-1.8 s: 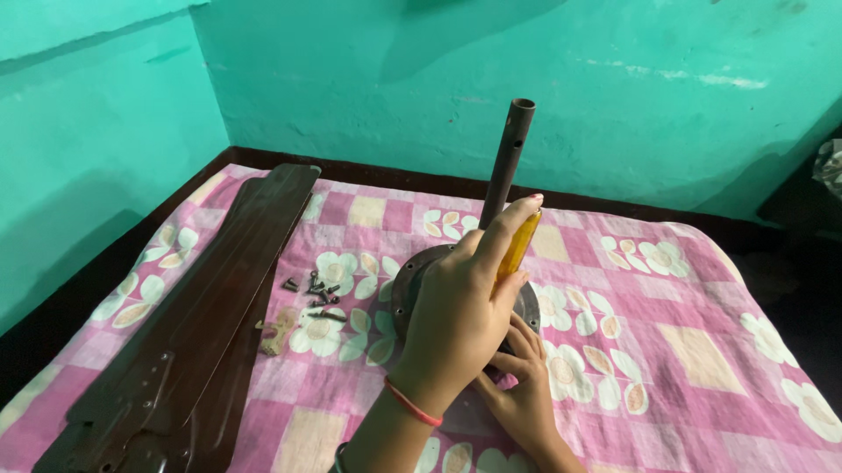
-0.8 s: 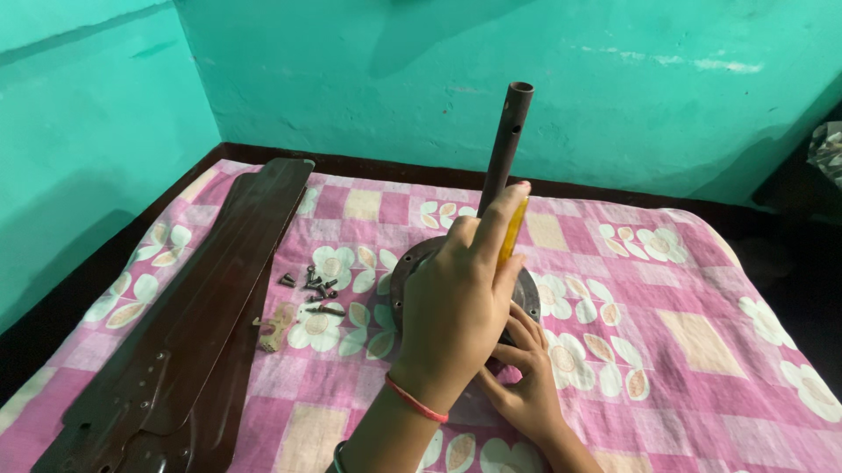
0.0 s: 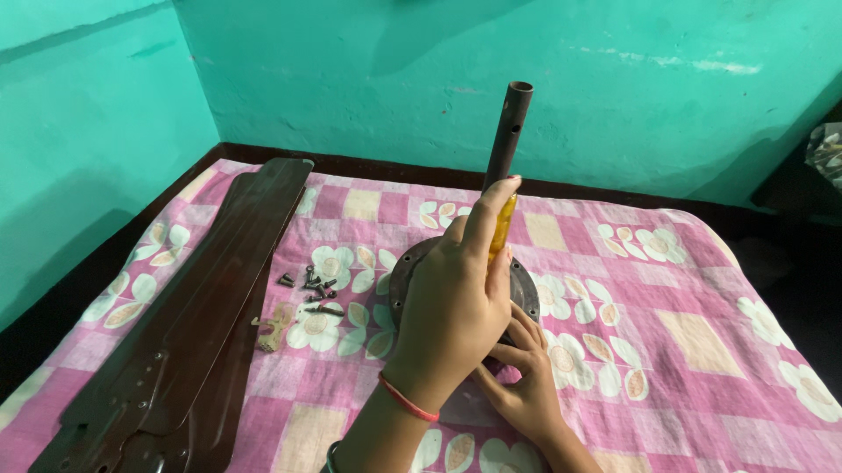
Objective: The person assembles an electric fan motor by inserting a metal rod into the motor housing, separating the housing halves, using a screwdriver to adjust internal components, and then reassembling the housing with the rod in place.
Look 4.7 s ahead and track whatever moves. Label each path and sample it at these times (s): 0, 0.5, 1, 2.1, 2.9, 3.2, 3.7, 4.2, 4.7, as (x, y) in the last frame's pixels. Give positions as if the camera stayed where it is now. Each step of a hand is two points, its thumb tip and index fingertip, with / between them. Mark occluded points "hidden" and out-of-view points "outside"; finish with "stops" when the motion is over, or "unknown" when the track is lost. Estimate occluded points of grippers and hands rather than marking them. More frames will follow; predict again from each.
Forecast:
left hand: (513, 245)/(511, 171) (524, 259)/(519, 185) (520, 254)/(520, 178) (521, 258)/(515, 183) (519, 247)/(516, 171) (517, 254)/(522, 174) (520, 267)/(516, 187) (506, 256)/(495, 181) (508, 254)/(502, 182)

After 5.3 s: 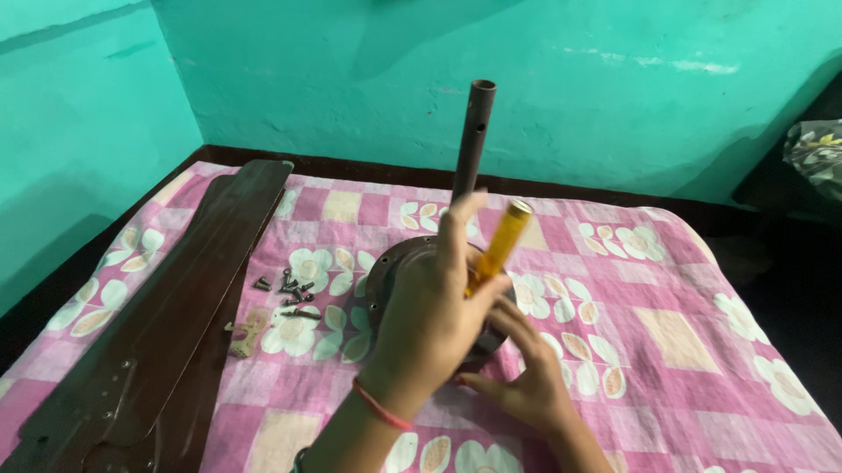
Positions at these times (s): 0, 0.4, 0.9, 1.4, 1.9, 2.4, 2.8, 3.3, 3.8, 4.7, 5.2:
yellow-handled screwdriver: (485, 272) (531, 420) (486, 416) stops
left hand: (508, 279)/(487, 208) (536, 406)/(536, 409) (398, 249)/(393, 242) (373, 269)/(382, 257) (370, 280)/(374, 265) (368, 278)/(368, 264) (363, 280)/(368, 266) (373, 293)/(359, 275) (360, 273)/(364, 262) (364, 282)/(365, 266) (365, 292)/(356, 277)
right hand: (468, 380)/(486, 317) (592, 308)/(565, 302) (500, 324)/(496, 334) (497, 334)/(494, 310) (509, 314)/(499, 296) (501, 317)/(516, 305) (495, 320)/(514, 302) (501, 291)/(528, 278) (495, 306)/(506, 283) (501, 299)/(502, 283) (492, 293)/(517, 266)

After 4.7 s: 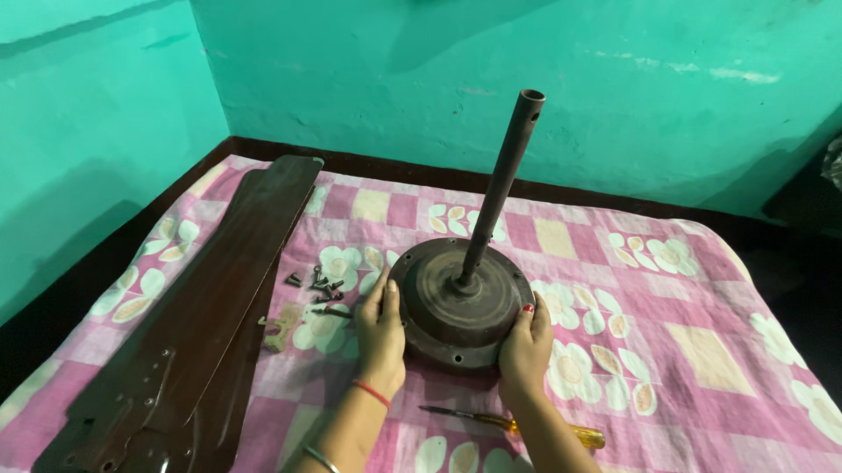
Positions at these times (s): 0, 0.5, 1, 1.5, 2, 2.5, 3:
left hand: (393, 284)/(393, 268) (393, 295)/(384, 278) (393, 311)/(384, 286) (389, 298)/(373, 277) (400, 320)/(389, 298) (398, 293)/(395, 273) (415, 330)/(395, 308)
right hand: (528, 308)/(528, 291) (520, 301)/(547, 275) (481, 290)/(488, 269) (514, 295)/(537, 274) (531, 303)/(535, 281) (523, 313)/(546, 299) (526, 288)/(520, 266)

